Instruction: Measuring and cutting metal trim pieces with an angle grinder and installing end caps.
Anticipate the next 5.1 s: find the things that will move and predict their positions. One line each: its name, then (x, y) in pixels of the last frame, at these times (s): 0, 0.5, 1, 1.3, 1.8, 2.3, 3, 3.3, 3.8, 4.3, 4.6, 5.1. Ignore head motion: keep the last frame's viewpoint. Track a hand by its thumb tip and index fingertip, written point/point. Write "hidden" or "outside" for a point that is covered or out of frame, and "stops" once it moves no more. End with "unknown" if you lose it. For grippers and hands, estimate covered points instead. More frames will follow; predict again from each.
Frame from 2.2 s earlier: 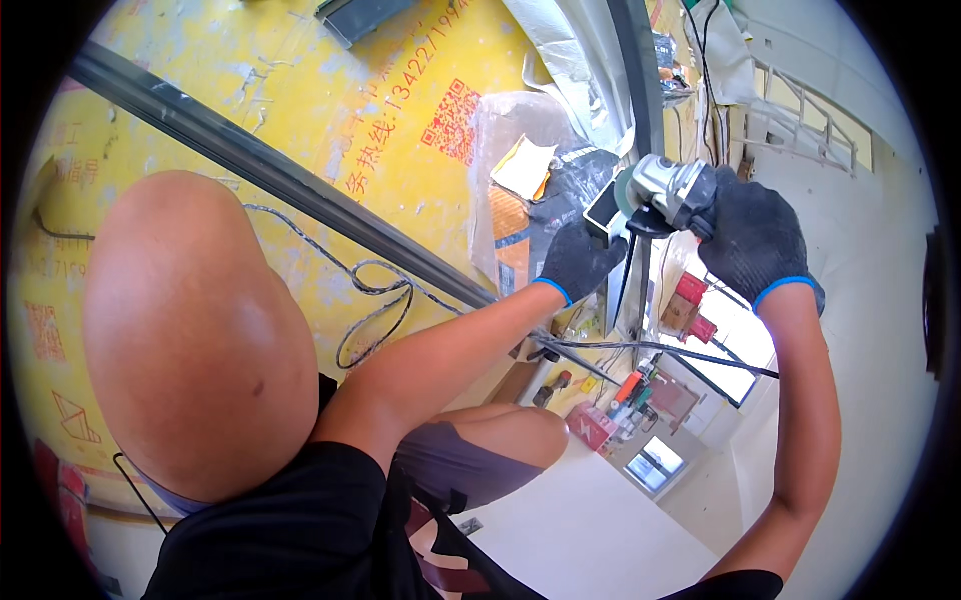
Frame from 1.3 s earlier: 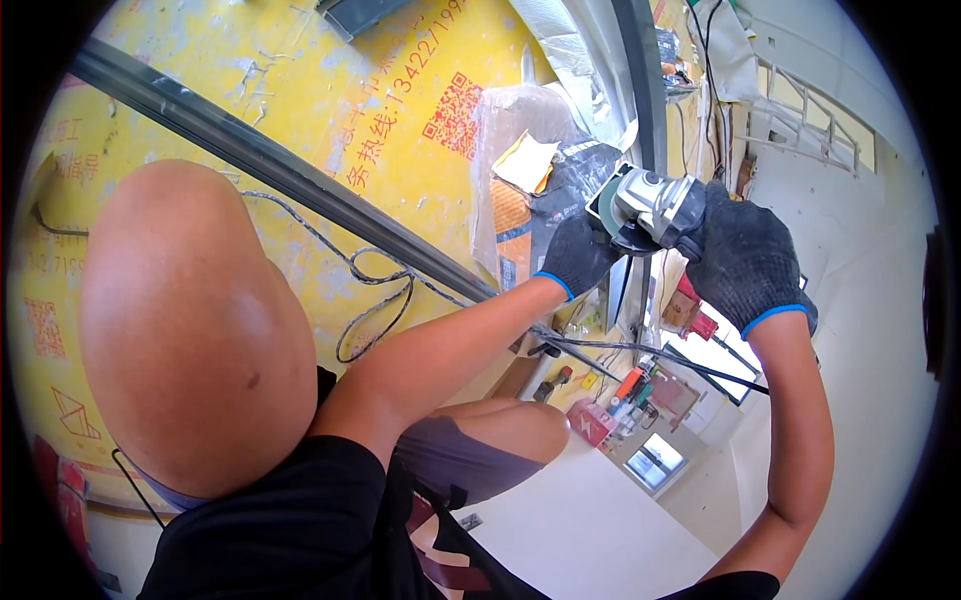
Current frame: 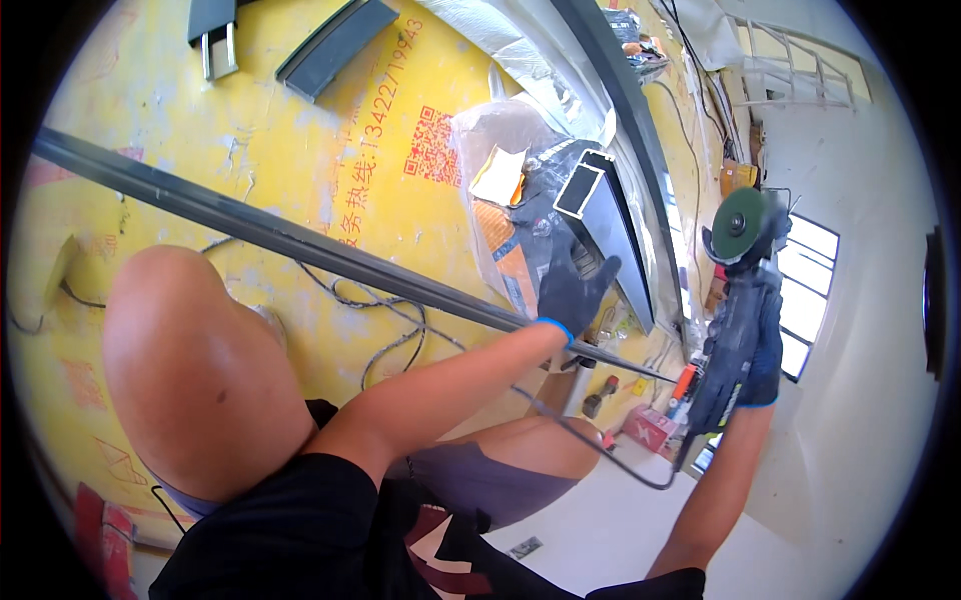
angle grinder: (740, 307) (685, 339) (541, 248) (90, 319) (136, 237) (158, 216) (144, 231) stops
long dark gray hollow metal profile: (613, 228) (608, 225) (608, 225) (608, 225) (608, 225) (608, 225) (623, 247) (620, 254) (619, 255) (592, 230) (620, 235) (605, 253)
short dark gray metal offcut: (336, 48) (336, 48) (336, 48) (336, 48) (336, 48) (336, 48) (336, 48) (336, 48) (336, 48) (343, 46) (375, 63) (375, 63)
left hand: (616, 263)/(583, 248) (656, 409)/(627, 328) (539, 325)/(524, 252) (110, 294)/(81, 271) (119, 218)/(137, 211) (159, 195)/(174, 230) (197, 132)/(205, 125) (353, 105)/(351, 103) (337, 134)/(350, 106) (306, 99)/(310, 49) (146, 40)/(154, 16) outside
right hand: (772, 295)/(732, 286) (687, 340)/(678, 309) (648, 323)/(631, 267) (557, 296)/(570, 276) (545, 304)/(548, 281) (552, 309)/(555, 287) (624, 217)/(635, 200) (614, 208)/(622, 197) (617, 221)/(621, 212) (599, 204)/(601, 194) (635, 225)/(636, 215) (610, 221)/(611, 212)

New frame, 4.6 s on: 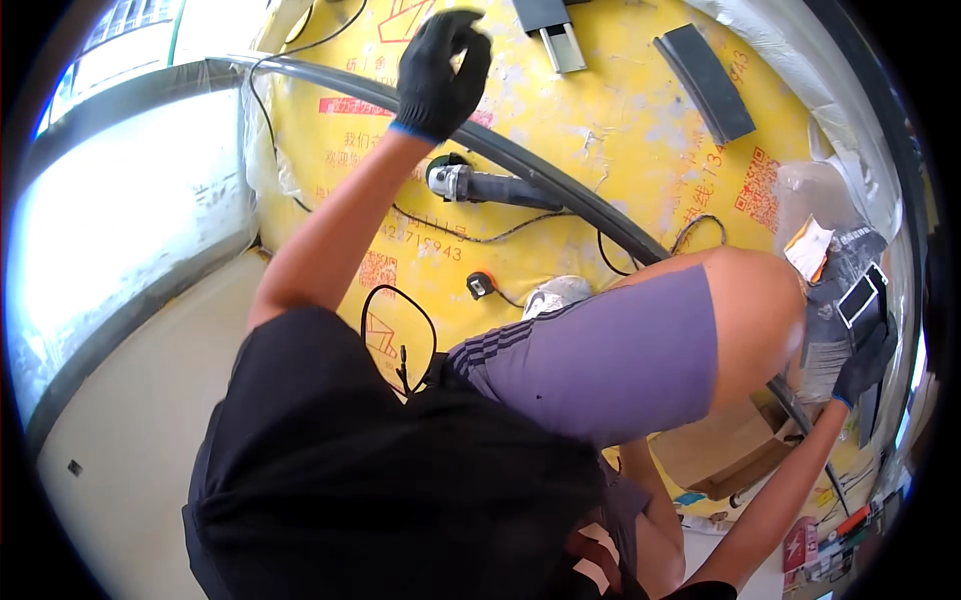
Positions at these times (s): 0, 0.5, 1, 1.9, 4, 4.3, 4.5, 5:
long dark gray hollow metal profile: (871, 330) (854, 342) (854, 353) (855, 347) (860, 335) (855, 352) (858, 343) (855, 342)
L-shaped metal try square: hidden hidden hidden hidden outside (758, 40) (745, 91) (732, 111)
left hand: (486, 42)/(487, 22) outside outside outside (855, 155)/(870, 156) unknown
right hand: (883, 327)/(887, 316) (867, 315)/(870, 305) (866, 327)/(868, 316) (865, 317)/(869, 307) (867, 324)/(872, 315) (868, 304)/(873, 295) (867, 311)/(873, 302) (865, 311)/(872, 302)

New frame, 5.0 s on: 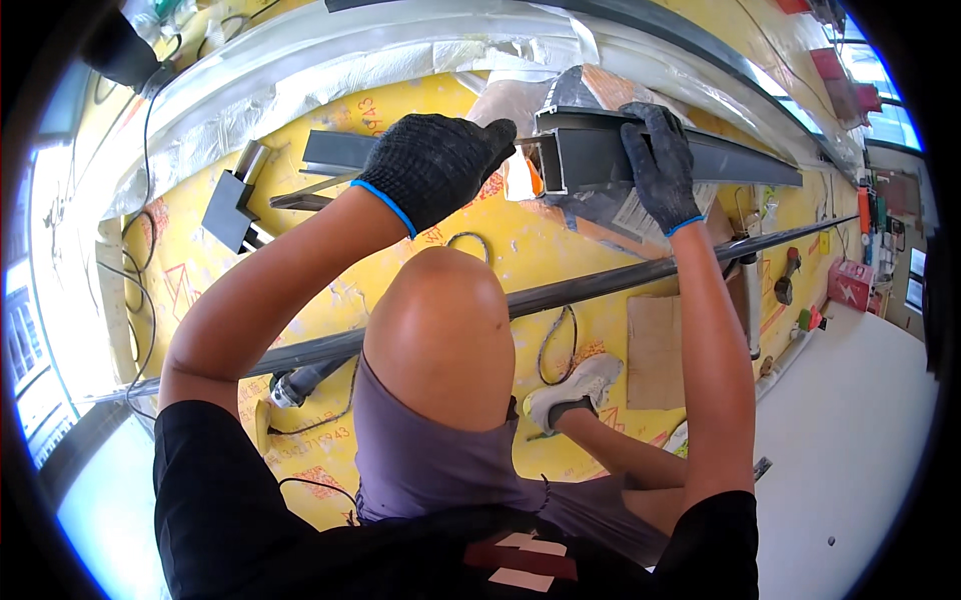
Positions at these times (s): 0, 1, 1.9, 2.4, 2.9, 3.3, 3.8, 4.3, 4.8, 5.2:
L-shaped metal try square: (323, 189) hidden (293, 211) hidden hidden hidden hidden hidden (273, 149) (268, 124)
left hand: (497, 158)/(491, 143) (506, 172)/(515, 151) (516, 184)/(518, 171) (506, 173)/(504, 165) (505, 155)/(502, 145) (511, 141)/(498, 137) (515, 147)/(504, 144) (507, 153)/(509, 148) (505, 168)/(507, 163) (503, 131)/(512, 121)
right hand: (627, 127)/(629, 112) (625, 127)/(626, 117) (574, 170)/(583, 95) (580, 159)/(581, 90) (579, 153)/(580, 85) (582, 151)/(583, 85) (583, 151)/(586, 88) (585, 159)/(587, 92) stops

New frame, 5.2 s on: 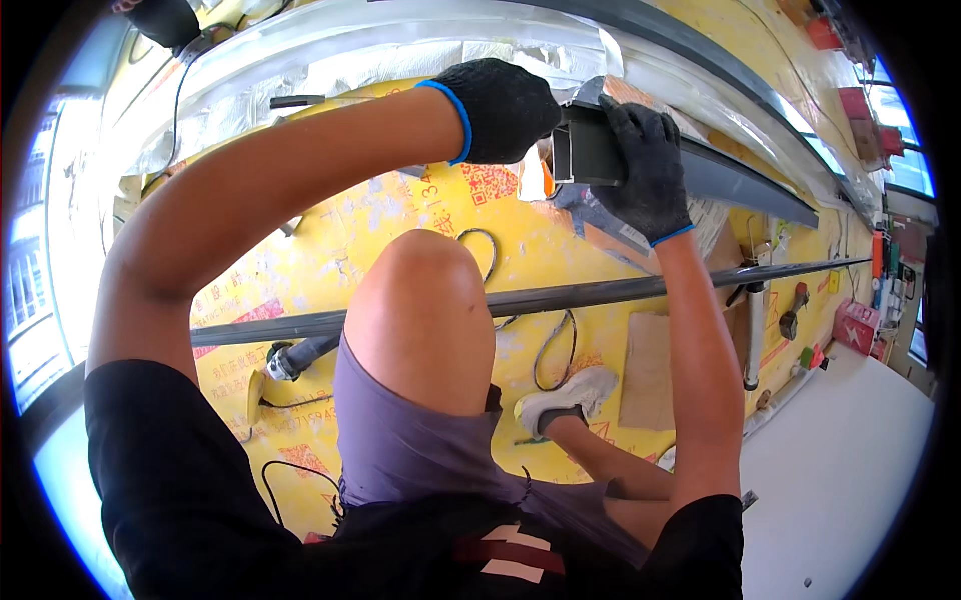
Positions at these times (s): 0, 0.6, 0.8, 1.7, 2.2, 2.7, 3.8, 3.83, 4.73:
L-shaped metal try square: (297, 102) (290, 123) (270, 139) (270, 192) (276, 182) (276, 199) (293, 197) (292, 194) (299, 217)
left hand: (520, 133)/(529, 125) (529, 167)/(515, 161) (512, 142)/(513, 136) (556, 138)/(526, 152) (552, 147)/(519, 154) (550, 136)/(516, 151) (534, 141)/(526, 142) (527, 142)/(528, 140) (557, 184)/(528, 188)

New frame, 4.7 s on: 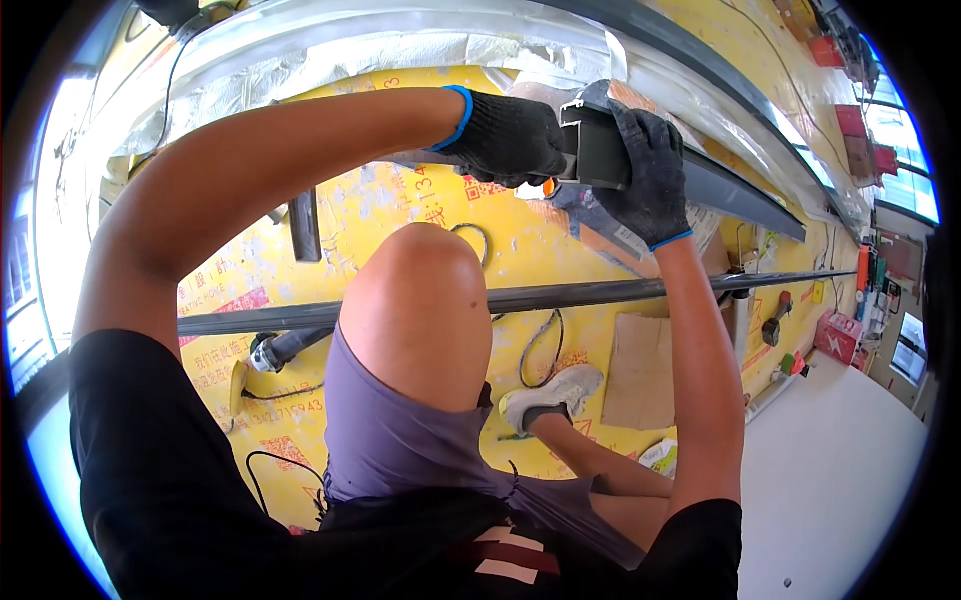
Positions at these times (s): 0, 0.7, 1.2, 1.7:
L-shaped metal try square: (303, 210) (198, 263) (283, 269) (350, 261)
dark gray corner connector with metal prongs: (249, 202) (249, 202) (249, 202) (258, 156)
left hand: (557, 182)/(527, 184) (339, 205)/(369, 176) (387, 220)/(381, 178) (252, 175)/(204, 186)

